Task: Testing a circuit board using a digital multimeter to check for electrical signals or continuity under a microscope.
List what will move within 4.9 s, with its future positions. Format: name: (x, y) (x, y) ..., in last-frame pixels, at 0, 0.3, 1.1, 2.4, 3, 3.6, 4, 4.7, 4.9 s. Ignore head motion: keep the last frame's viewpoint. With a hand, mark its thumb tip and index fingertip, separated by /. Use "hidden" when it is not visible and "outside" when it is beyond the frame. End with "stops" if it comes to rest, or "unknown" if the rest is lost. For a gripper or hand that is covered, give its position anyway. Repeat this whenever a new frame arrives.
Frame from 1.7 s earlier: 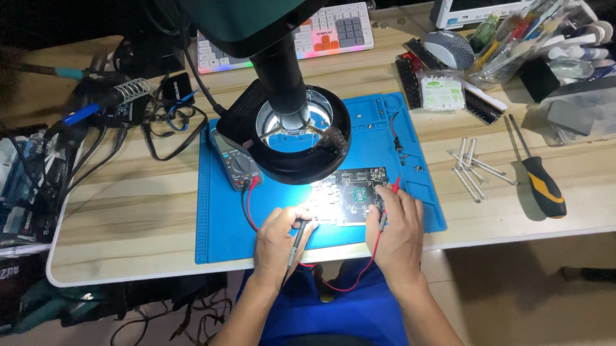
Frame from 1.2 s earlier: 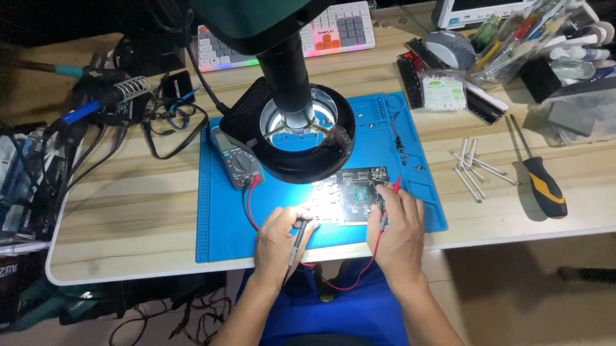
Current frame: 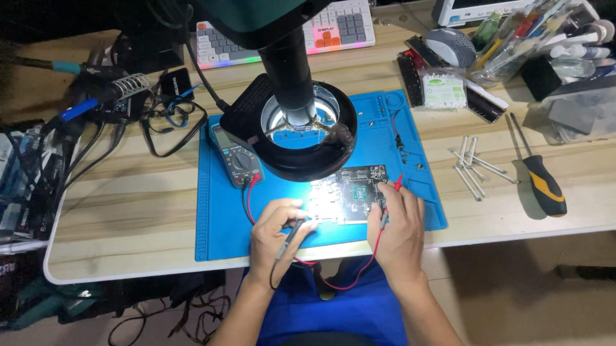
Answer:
black multimeter probe: (289, 239) (281, 227) (295, 228) (297, 211) stops
red multimeter probe: (391, 202) (390, 202) (391, 202) (353, 209) (348, 211) stops
left hand: (314, 222)/(306, 216) (306, 219)/(303, 215) (313, 223)/(308, 221) (316, 209)/(309, 201) stops
right hand: (376, 204)/(378, 186) (376, 204)/(378, 186) (378, 206)/(380, 185) (342, 204)/(343, 199) (336, 208)/(338, 204) stops

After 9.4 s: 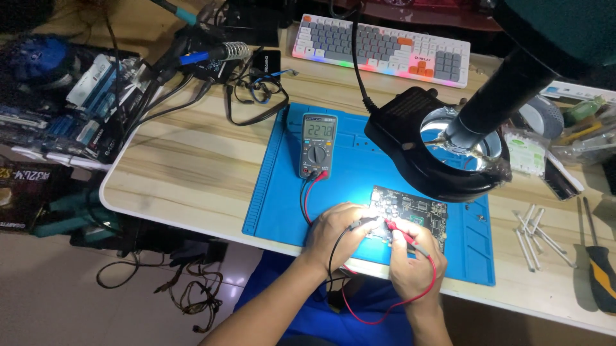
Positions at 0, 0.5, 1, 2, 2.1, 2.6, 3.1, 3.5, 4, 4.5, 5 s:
black multimeter probe: (358, 223) (359, 223) (361, 224) (350, 225) (347, 224) (352, 224) (347, 220) (346, 218) (347, 216) stops
red multimeter probe: (404, 235) (405, 237) (419, 240) (457, 237) (455, 237) (454, 238) (465, 239) (467, 237) (462, 235) stops
left hand: (375, 222)/(366, 223) (374, 224)/(374, 216) (373, 226)/(375, 218) (366, 221)/(371, 210) (364, 218)/(368, 205) (372, 232)/(367, 212) (366, 228)/(365, 207) (365, 227)/(363, 204) (364, 225)/(362, 203) (363, 225)/(362, 199) (365, 227)/(362, 197)
right hand: (400, 235)/(402, 225) (400, 236)/(400, 225) (409, 234)/(411, 227) (431, 233)/(458, 216) (429, 234)/(452, 217) (428, 235)/(446, 218) (437, 236)/(452, 225) (436, 236)/(454, 226) (434, 236)/(449, 225) stops

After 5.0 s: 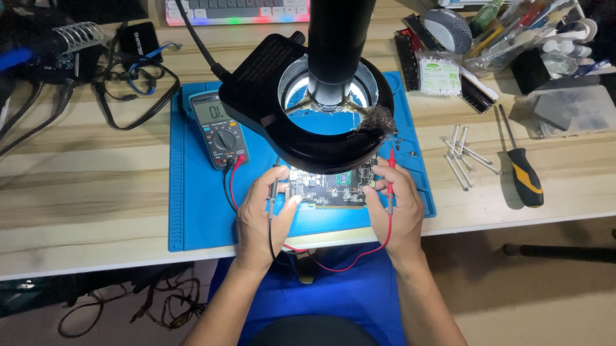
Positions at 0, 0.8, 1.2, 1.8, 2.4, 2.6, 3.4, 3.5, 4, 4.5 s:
black circuit board: (332, 181) (330, 178) (331, 178) (329, 193) (334, 194) (332, 195) (316, 186) (317, 184) (318, 189) (300, 198)
black multimeter probe: (273, 190) (271, 189) (269, 191) (262, 201) (276, 198) (273, 198) (253, 194) (253, 190) (253, 194) (247, 209)
red multimeter probe: (391, 177) (389, 179) (394, 179) (393, 193) (395, 190) (392, 190) (390, 194) (394, 190) (387, 197) (383, 202)
left hand: (297, 198)/(284, 169) (292, 194)/(280, 166) (284, 192)/(277, 166) (277, 199)/(276, 179) (291, 200)/(288, 178) (291, 198)/(286, 177) (273, 190)/(259, 170) (272, 186)/(257, 168) (270, 189)/(254, 170) (279, 214)/(258, 180)
right hand: (368, 187)/(374, 172) (376, 186)/(372, 170) (371, 187)/(380, 164) (385, 194)/(371, 183) (381, 193)/(382, 182) (374, 197)/(378, 183) (381, 192)/(373, 172) (388, 191)/(381, 168) (373, 193)/(375, 172) (371, 192)/(366, 186)

